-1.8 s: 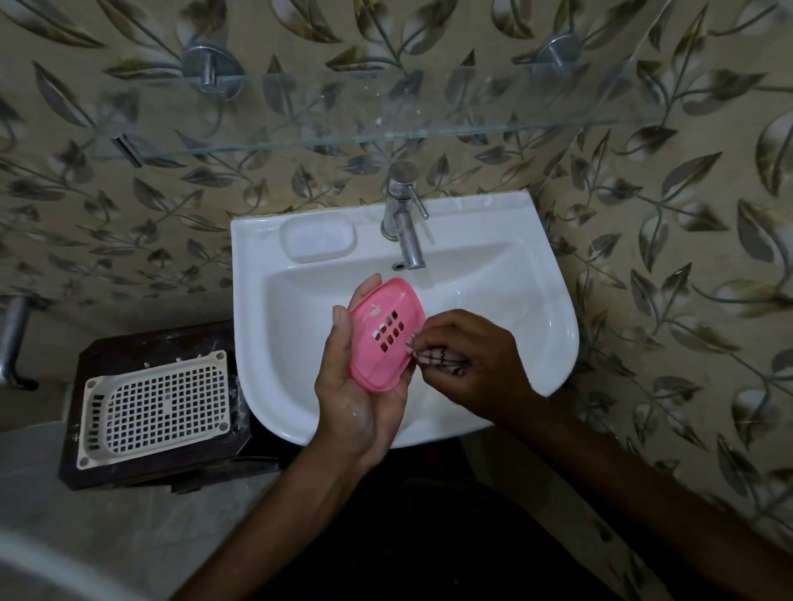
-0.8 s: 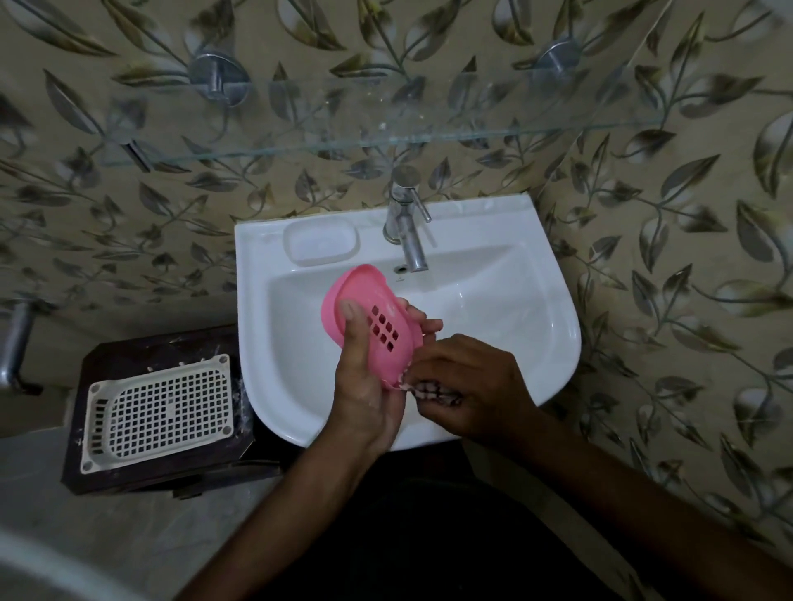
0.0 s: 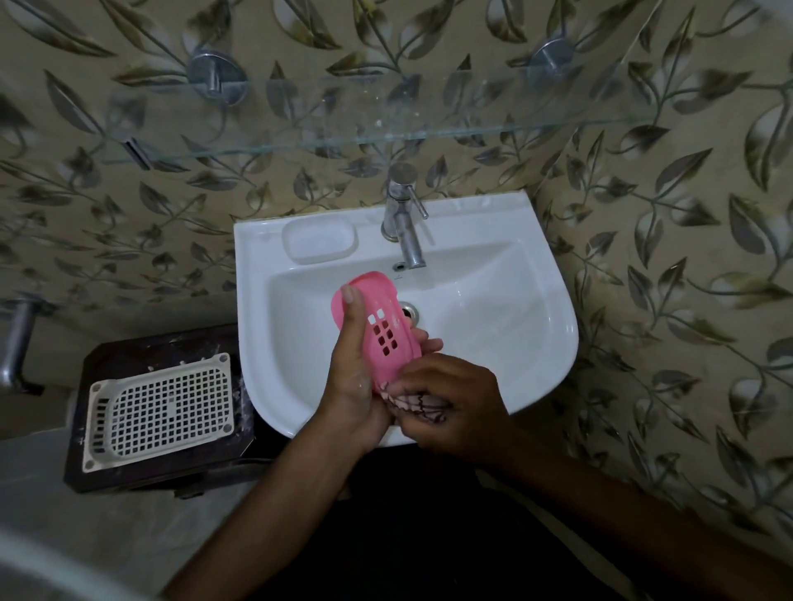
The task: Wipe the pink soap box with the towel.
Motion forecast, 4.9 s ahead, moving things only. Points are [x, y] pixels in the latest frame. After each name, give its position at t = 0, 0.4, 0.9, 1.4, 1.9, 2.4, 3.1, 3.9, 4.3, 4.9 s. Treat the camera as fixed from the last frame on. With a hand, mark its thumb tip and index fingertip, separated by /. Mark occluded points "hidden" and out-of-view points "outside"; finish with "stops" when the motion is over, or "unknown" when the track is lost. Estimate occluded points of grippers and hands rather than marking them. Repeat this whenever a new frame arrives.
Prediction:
pink slotted soap box: [378, 331] [383, 300] [393, 331] [392, 341] [389, 354] [383, 344] [417, 316] [363, 326] [391, 328] [392, 344]
checked towel: [418, 404] [428, 374] [431, 388] [439, 382] [452, 381] [425, 391] [411, 416] [496, 352] [448, 308] [421, 326]
left hand: [354, 292]/[415, 323] [412, 320]/[376, 295] [376, 299]/[389, 281] [360, 301]/[401, 292] [359, 312]/[403, 303] [369, 315]/[388, 293] [382, 315]/[420, 286] [325, 308]/[373, 289] [361, 294]/[404, 282] [400, 309]/[427, 297]
right hand: [400, 400]/[395, 380] [402, 371]/[402, 355] [417, 371]/[409, 365] [423, 371]/[416, 361] [432, 371]/[423, 362] [410, 387]/[401, 372] [389, 371]/[381, 366] [484, 305]/[480, 287] [443, 313]/[432, 279] [402, 331]/[395, 298]

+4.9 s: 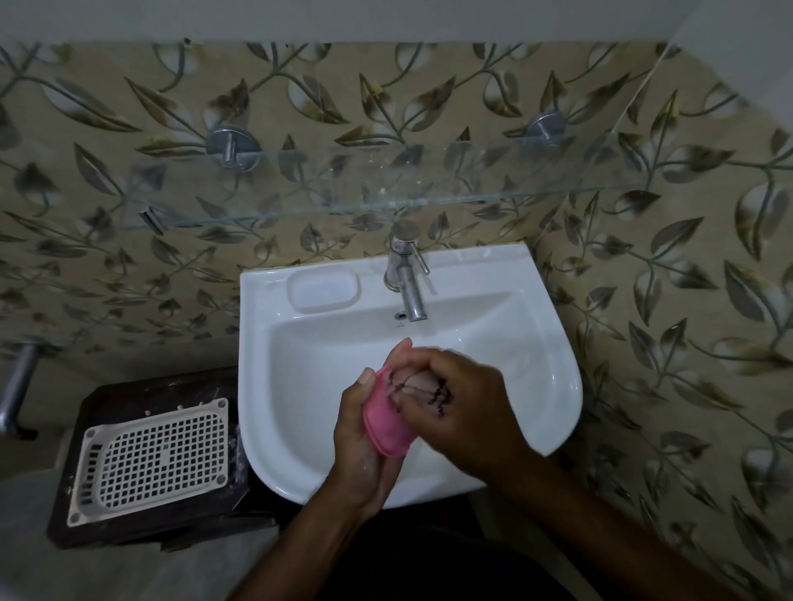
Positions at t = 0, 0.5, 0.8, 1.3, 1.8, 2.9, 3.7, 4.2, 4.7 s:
pink slotted soap box: [392, 409] [389, 427] [414, 366] [408, 399] [401, 420] [386, 392] [391, 398] [376, 386] [390, 386]
checked towel: [421, 390] [412, 404] [407, 412] [439, 365] [425, 394] [421, 441] [435, 414] [405, 425] [439, 390]
left hand: [400, 377]/[428, 358] [385, 365]/[436, 369] [379, 363]/[416, 353] [396, 359]/[416, 343] [394, 360]/[421, 359] [367, 368]/[394, 340] [367, 375]/[405, 347] [338, 370]/[381, 340] [364, 359]/[389, 339]
right hand: [402, 394]/[395, 362] [391, 412]/[393, 382] [387, 418]/[387, 397] [415, 366]/[430, 348] [402, 397]/[413, 382] [408, 435]/[424, 413] [410, 410]/[411, 396] [392, 432]/[383, 393] [421, 396]/[421, 378]

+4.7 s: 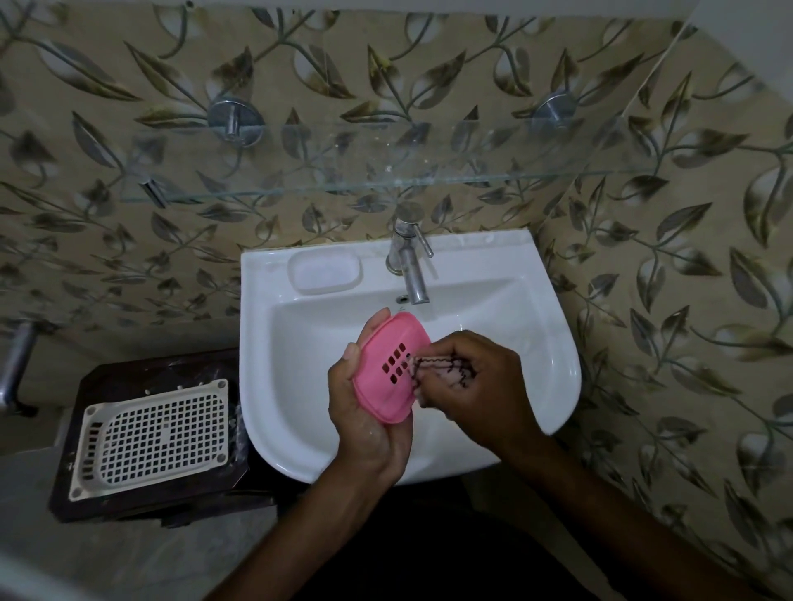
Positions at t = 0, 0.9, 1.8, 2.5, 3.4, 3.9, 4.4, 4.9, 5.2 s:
pink slotted soap box: [393, 366] [398, 410] [378, 385] [386, 396] [375, 393] [359, 387] [355, 400] [370, 370] [365, 339]
checked towel: [442, 371] [417, 375] [402, 405] [428, 365] [413, 357] [392, 382] [391, 392] [413, 400] [398, 454]
left hand: [369, 338]/[392, 320] [387, 361]/[432, 359] [353, 354]/[405, 351] [368, 361]/[397, 340] [359, 350]/[390, 331] [350, 349]/[381, 333] [357, 358]/[392, 338] [369, 350]/[381, 317] [368, 343]/[373, 294]
right hand: [423, 376]/[424, 359] [401, 376]/[394, 355] [384, 406]/[376, 387] [415, 362]/[410, 349] [399, 349]/[393, 333] [378, 370]/[371, 352] [373, 399]/[374, 367] [394, 383]/[408, 377] [366, 382]/[380, 383]

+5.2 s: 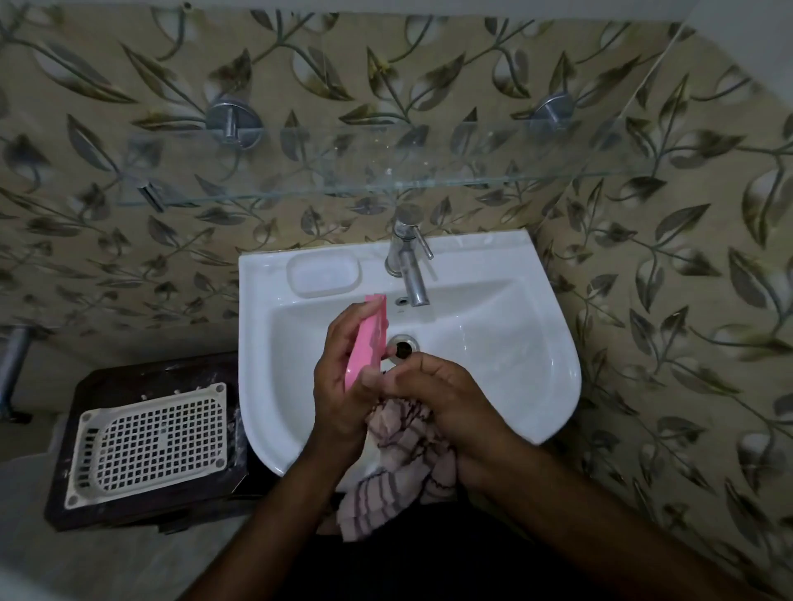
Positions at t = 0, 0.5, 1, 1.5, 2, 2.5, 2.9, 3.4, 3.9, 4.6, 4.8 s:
pink slotted soap box: [368, 343] [369, 367] [372, 378] [355, 358] [361, 327] [347, 337] [398, 373] [373, 367] [403, 401] [398, 376] [354, 327]
checked towel: [403, 459] [403, 365] [421, 328] [448, 352] [401, 387] [446, 376] [435, 334] [412, 415] [417, 345] [421, 348] [367, 379]
left hand: [372, 347]/[376, 298] [407, 361]/[392, 332] [383, 367]/[389, 317] [323, 351]/[359, 311] [329, 313]/[330, 287] [282, 325]/[324, 301] [402, 349]/[411, 320] [349, 344]/[372, 321] [393, 356]/[390, 345] [379, 337]/[393, 315] [319, 330]/[395, 329]
right hand: [369, 386]/[384, 387] [392, 360]/[385, 334] [415, 304]/[406, 292] [448, 288]/[439, 289] [407, 331]/[404, 328] [443, 340]/[439, 329] [410, 330]/[423, 303] [397, 422]/[386, 404] [412, 334]/[406, 318] [414, 321]/[410, 303] [345, 396]/[342, 351]

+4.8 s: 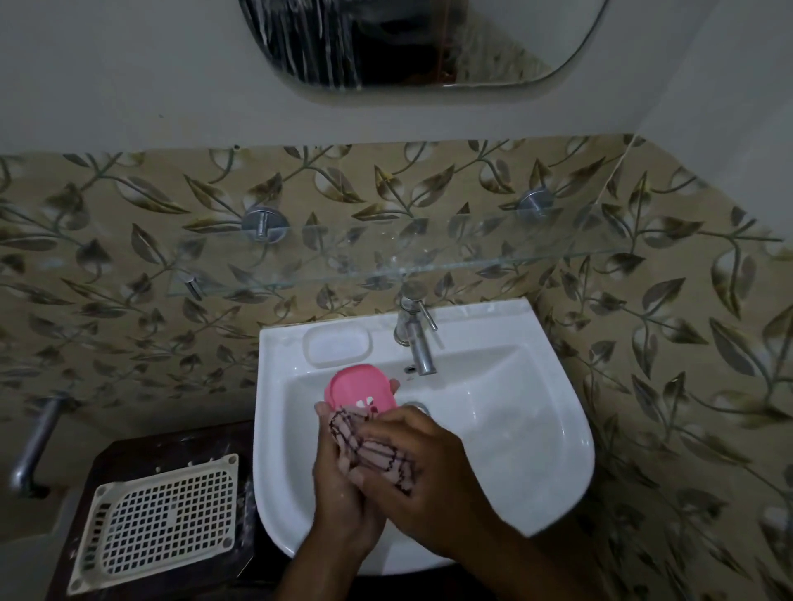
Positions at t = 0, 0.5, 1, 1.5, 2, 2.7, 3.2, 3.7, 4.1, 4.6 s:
pink slotted soap box: [363, 399] [398, 456] [370, 433] [358, 419] [364, 458] [387, 451] [362, 484] [379, 431] [385, 462] [383, 411]
checked towel: [374, 451] [428, 414] [414, 460] [393, 456] [403, 515] [395, 520] [442, 468] [387, 466] [450, 414] [429, 477]
left hand: [331, 403]/[401, 400] [386, 402]/[382, 384] [330, 409]/[334, 386] [347, 387]/[358, 394] [336, 395]/[389, 410] [374, 431]/[432, 429] [354, 464]/[387, 422] [352, 418]/[383, 403] [377, 431]/[388, 418] [375, 398]/[381, 390]
right hand: [354, 468]/[352, 424] [422, 387]/[419, 367] [402, 416]/[391, 412] [382, 465]/[379, 419] [406, 506]/[393, 469] [397, 527]/[386, 487] [450, 468]/[441, 433] [372, 473]/[361, 441] [448, 402]/[442, 379] [424, 442]/[401, 462]

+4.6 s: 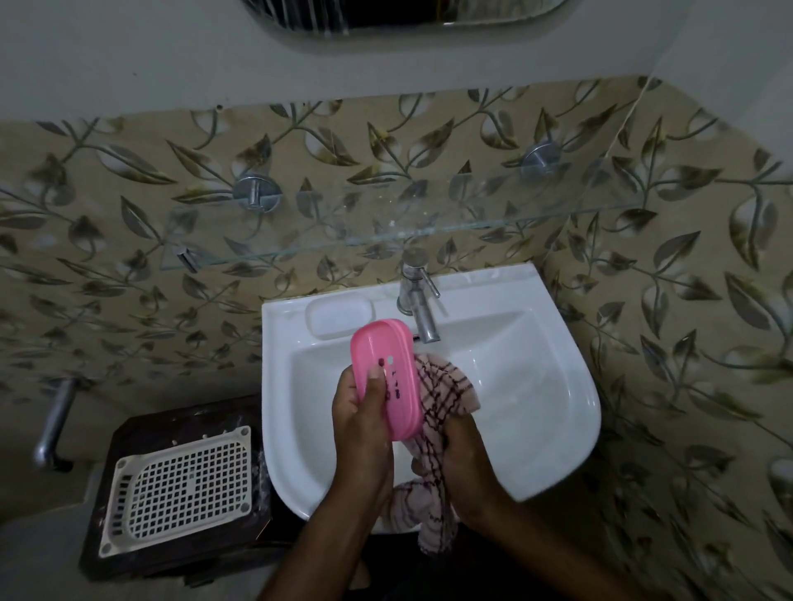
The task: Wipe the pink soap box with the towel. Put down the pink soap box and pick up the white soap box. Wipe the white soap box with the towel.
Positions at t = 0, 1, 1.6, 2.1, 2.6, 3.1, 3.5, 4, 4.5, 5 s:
pink slotted soap box: [387, 378] [299, 341] [274, 338] [272, 328] [280, 330] [318, 324] stops
checked towel: [434, 440] [466, 452] [381, 387] [367, 360] [371, 359] [382, 392] [419, 422] [464, 460] [478, 470] [503, 448]
white soap box: [339, 316] [339, 316] [339, 316] [339, 316] [344, 317] [350, 352] [383, 379] [421, 413] [391, 411] [341, 407]
left hand: [378, 366]/[383, 358] [300, 330]/[290, 313] [272, 331]/[263, 318] [264, 325]/[255, 309] [277, 321]/[263, 315] [314, 313]/[303, 303] [323, 360]/[311, 347] [429, 473]/[377, 393] [406, 445]/[368, 401] [353, 393]/[325, 373]
right hand: [428, 407]/[405, 427] [474, 398]/[466, 435] [363, 346]/[387, 370] [359, 312]/[372, 337] [372, 324]/[374, 342] [385, 358]/[395, 373] [417, 384]/[435, 400] [455, 417]/[483, 434] [456, 415]/[442, 437] [508, 412]/[483, 406]

